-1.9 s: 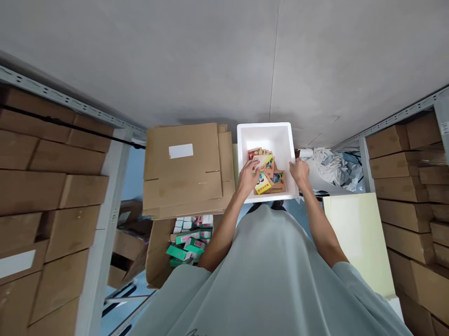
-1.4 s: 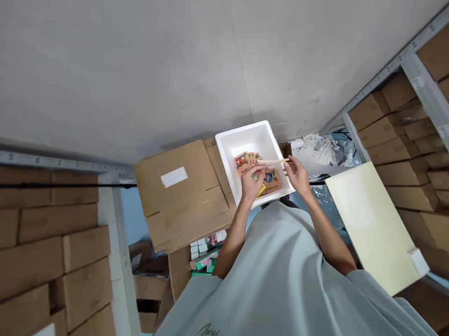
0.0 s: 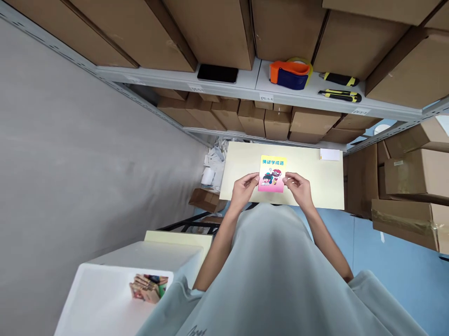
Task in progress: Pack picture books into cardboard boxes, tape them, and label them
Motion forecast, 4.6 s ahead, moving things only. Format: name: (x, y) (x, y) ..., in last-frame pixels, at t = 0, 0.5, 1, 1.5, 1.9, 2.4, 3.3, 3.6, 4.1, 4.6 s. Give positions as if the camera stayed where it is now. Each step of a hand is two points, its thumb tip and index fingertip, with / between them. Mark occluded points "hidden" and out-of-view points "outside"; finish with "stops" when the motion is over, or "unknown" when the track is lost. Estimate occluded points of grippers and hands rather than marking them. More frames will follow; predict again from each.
yellow and pink picture book: (272, 175) (265, 174) (257, 173) (260, 171) (258, 168) (253, 160) (219, 183) (219, 179) (249, 171) (269, 180)
left hand: (260, 177)/(261, 175) (246, 173)/(252, 169) (239, 174)/(242, 171) (241, 168)/(246, 165) (239, 163)/(246, 164) (242, 167)/(247, 164) (214, 186)/(210, 182) (207, 188)/(208, 187) (237, 176)/(240, 168) (251, 176)/(255, 177)
right hand: (283, 179)/(283, 176) (277, 178)/(274, 175) (264, 176)/(268, 171) (262, 175)/(265, 176) (269, 169)/(266, 168) (245, 171)/(252, 164) (217, 181)/(218, 184) (218, 179)/(222, 181) (243, 172)/(245, 173) (266, 179)/(268, 179)

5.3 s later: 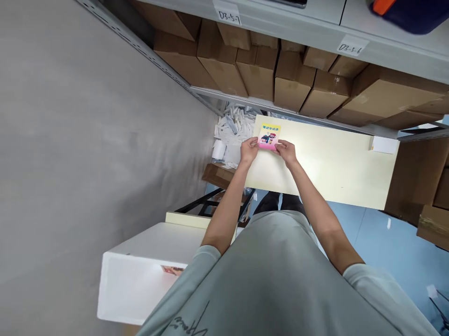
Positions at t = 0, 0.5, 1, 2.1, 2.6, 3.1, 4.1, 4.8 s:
yellow and pink picture book: (269, 137) (268, 128) (268, 128) (268, 128) (268, 127) (270, 128) (360, 179) (429, 197)
long translucent wrapping sheet: (286, 170) (280, 168) (304, 169) (339, 173) (320, 169) stops
left hand: (259, 145)/(260, 138) (249, 161)/(248, 161) (269, 166)/(267, 167) (317, 172)/(316, 171) (277, 155)/(276, 153) unknown
right hand: (272, 143)/(275, 140) (312, 173)/(316, 173) (342, 177)/(341, 178) (321, 163)/(319, 155) (274, 135)/(276, 139) (277, 138)/(276, 137) (368, 183)/(365, 182) outside

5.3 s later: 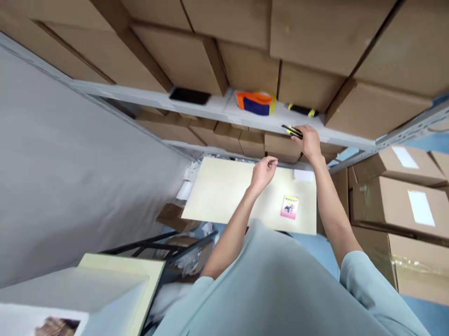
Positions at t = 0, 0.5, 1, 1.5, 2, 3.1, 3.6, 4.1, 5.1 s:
black and yellow utility knife: (293, 132) (297, 209) (304, 202) (288, 198) (276, 195) (267, 200) (265, 224) (272, 211) (296, 117)
left hand: (275, 164)/(278, 163) (282, 210)/(283, 209) (282, 210)/(284, 210) (274, 195)/(275, 194) (265, 188)/(266, 187) stops
right hand: (293, 138)/(293, 130) (293, 206)/(295, 203) (301, 202)/(303, 199) (287, 201)/(288, 197) (276, 197)/(277, 193) (268, 202)/(267, 199) (266, 229)/(266, 226) (271, 215)/(274, 210) (303, 164)/(301, 161)

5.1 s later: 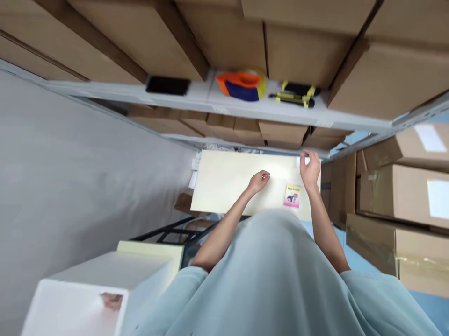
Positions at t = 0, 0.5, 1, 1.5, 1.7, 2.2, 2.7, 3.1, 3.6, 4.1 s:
yellow and pink picture book: (293, 195) (293, 195) (293, 195) (298, 200) (298, 199) (292, 198) (275, 196) (245, 196) (214, 193) (203, 192)
cut piece of translucent wrapping sheet: (286, 195) (285, 196) (285, 197) (291, 198) (291, 198) (289, 198) (273, 196) (244, 194) (213, 194) (203, 192)
left hand: (268, 177)/(271, 176) (269, 197)/(265, 195) (269, 198)/(269, 199) (279, 199)/(279, 198) (282, 198)/(282, 197) (281, 202)/(279, 203) unknown
right hand: (303, 156)/(301, 151) (304, 199)/(304, 200) (304, 201)/(303, 201) (308, 204)/(307, 204) (308, 204)/(307, 205) (294, 201)/(294, 202) (271, 205)/(271, 206) (241, 197)/(247, 195) (211, 195)/(220, 195) (203, 192)/(209, 191)

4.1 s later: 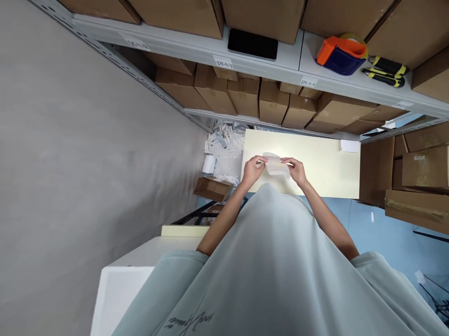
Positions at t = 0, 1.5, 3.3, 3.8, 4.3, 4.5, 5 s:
yellow and pink picture book: (275, 165) (252, 145) stops
cut piece of translucent wrapping sheet: (276, 165) (251, 144) (246, 146) stops
left hand: (263, 164)/(267, 163) (244, 150)/(245, 145) outside outside outside outside outside
right hand: (282, 164)/(283, 164) (261, 145)/(260, 146) outside unknown

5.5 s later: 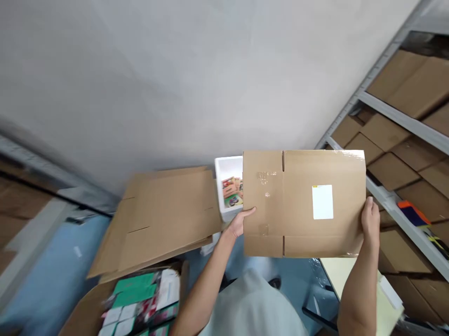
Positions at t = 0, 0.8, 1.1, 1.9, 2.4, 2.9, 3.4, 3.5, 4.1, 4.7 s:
folding cardboard box with white label: (304, 203) (404, 252) (414, 254) (391, 241) (400, 240) (417, 238) (419, 234) (423, 233) (435, 233) (440, 228)
left hand: (256, 209)/(259, 210) (352, 216)/(351, 211) (362, 216)/(365, 213) (350, 210)/(352, 210) (364, 206)/(358, 204) (378, 217)/(368, 200) (371, 213)/(369, 212) (371, 208)/(371, 207) (384, 213)/(388, 209) (395, 207)/(395, 202)
right hand: (371, 199)/(363, 200) (430, 312)/(430, 309) (427, 322)/(434, 327) (401, 304)/(408, 310) (427, 307)/(421, 308) (448, 287)/(437, 288) (445, 279)/(441, 293) outside/(448, 297) outside outside

